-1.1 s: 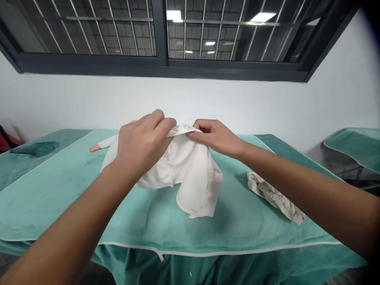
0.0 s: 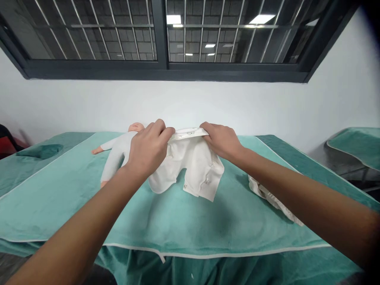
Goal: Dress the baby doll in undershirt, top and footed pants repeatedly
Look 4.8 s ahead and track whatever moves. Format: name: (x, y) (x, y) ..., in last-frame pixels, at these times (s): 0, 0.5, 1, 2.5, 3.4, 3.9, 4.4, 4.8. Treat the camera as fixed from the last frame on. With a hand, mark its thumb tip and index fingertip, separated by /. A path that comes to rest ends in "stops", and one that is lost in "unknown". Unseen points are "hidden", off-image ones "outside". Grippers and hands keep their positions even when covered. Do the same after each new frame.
white printed long-sleeved baby top: (188, 156) (185, 159) (193, 164) (195, 162) (195, 164) (196, 164) (198, 163) (193, 163)
left hand: (157, 139)/(170, 136) (148, 137)/(153, 133) (156, 148)/(153, 149) (188, 152)/(185, 148) (198, 161)/(196, 155) (196, 160)/(195, 156) (195, 159)/(196, 157) (181, 159)/(181, 152)
right hand: (205, 134)/(202, 133) (223, 143)/(215, 142) (234, 148)/(232, 148) (203, 152)/(200, 149) (233, 164)/(238, 164) (246, 151)/(246, 148) (223, 152)/(220, 147) (188, 158)/(186, 154)

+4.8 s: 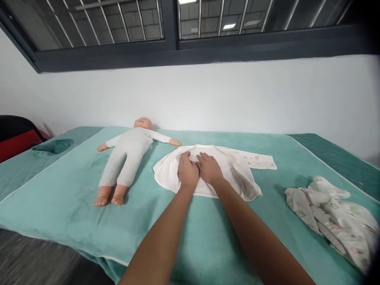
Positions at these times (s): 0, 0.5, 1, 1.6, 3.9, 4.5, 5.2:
baby doll with white cloth body: (135, 142) (135, 142) (135, 142) (135, 142) (214, 158) (225, 159) (224, 157)
white printed long-sleeved baby top: (205, 170) (203, 172) (208, 171) (201, 175) (175, 172) (190, 177) (191, 175)
left hand: (190, 163)/(190, 154) (158, 164)/(156, 165) (183, 166)/(185, 166) (145, 170)/(148, 169) (195, 166)/(197, 162) (170, 156)/(171, 158) (178, 154)/(181, 156)
right hand: (199, 161)/(197, 155) (200, 163)/(196, 158) (196, 164)/(196, 157) (174, 210)/(172, 189) (174, 154)/(179, 151) (178, 155)/(184, 153) (195, 145)/(194, 144)

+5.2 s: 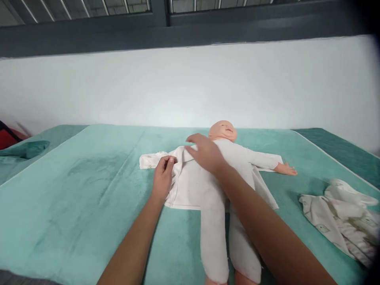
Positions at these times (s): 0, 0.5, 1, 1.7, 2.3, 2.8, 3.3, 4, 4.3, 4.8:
baby doll with white cloth body: (229, 161) (224, 164) (198, 166) (205, 158) (205, 170) (204, 170) (199, 164) (199, 169) stops
white printed long-sleeved baby top: (189, 182) (189, 183) (232, 187) (198, 163) (193, 176) (185, 172) (184, 167) (184, 172) (186, 170) (188, 170)
left hand: (173, 158)/(176, 159) (181, 162)/(182, 163) (178, 160)/(180, 153) (230, 182)/(240, 175) (196, 218)/(197, 217) (155, 166)/(155, 153) (149, 162)/(148, 153) (149, 163)/(150, 159) stops
right hand: (193, 146)/(191, 144) (246, 152)/(250, 150) unknown

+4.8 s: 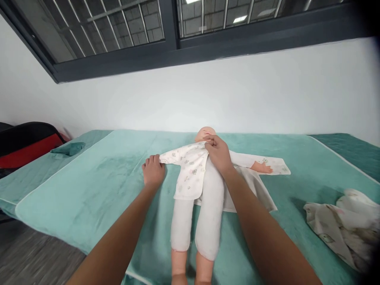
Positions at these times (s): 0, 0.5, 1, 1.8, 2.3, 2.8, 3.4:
baby doll with white cloth body: (202, 170) (203, 165) (203, 165) (207, 159) (204, 157) (199, 158) (204, 165)
white printed long-sleeved baby top: (192, 170) (194, 168) (192, 168) (238, 182) (235, 184) (245, 177) (235, 173)
left hand: (160, 162)/(160, 159) (159, 163)/(159, 154) (166, 163)/(170, 155) (240, 159)/(243, 144) (237, 150)/(243, 147) (236, 152)/(236, 151) (231, 147)/(236, 147)
right hand: (208, 145)/(204, 140) (259, 154)/(257, 149) (272, 167)/(272, 159) (263, 151)/(263, 147) (245, 163)/(249, 162) (274, 149)/(269, 152) (245, 174)/(237, 154)

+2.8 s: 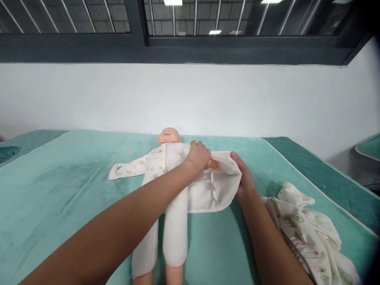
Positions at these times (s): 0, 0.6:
baby doll with white cloth body: (168, 164) (170, 172)
white printed long-sleeved baby top: (205, 184) (195, 180)
left hand: (203, 157)/(204, 156) (197, 152)/(201, 152)
right hand: (231, 154)/(229, 157) (205, 180)/(200, 160)

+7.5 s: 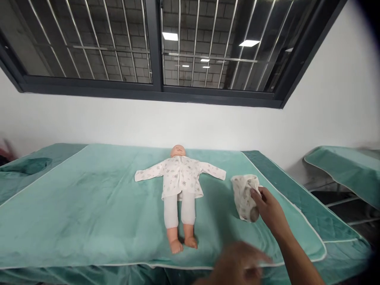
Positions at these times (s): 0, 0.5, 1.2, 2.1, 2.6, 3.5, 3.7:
white printed baby pants: (245, 196) (215, 184) (193, 183) (173, 177) (178, 175) (178, 184) (178, 196)
left hand: (266, 274)/(280, 264) (203, 168)/(200, 171) (195, 146)/(193, 132) (185, 143)/(185, 156) (179, 149)/(187, 150) (176, 169)/(181, 166) (174, 176)/(178, 172)
right hand: (252, 191)/(253, 196) (209, 157)/(207, 162) (179, 135)/(187, 143) (184, 133)/(184, 140) (183, 145)/(177, 151) (185, 161)/(180, 163) (182, 186)/(179, 186)

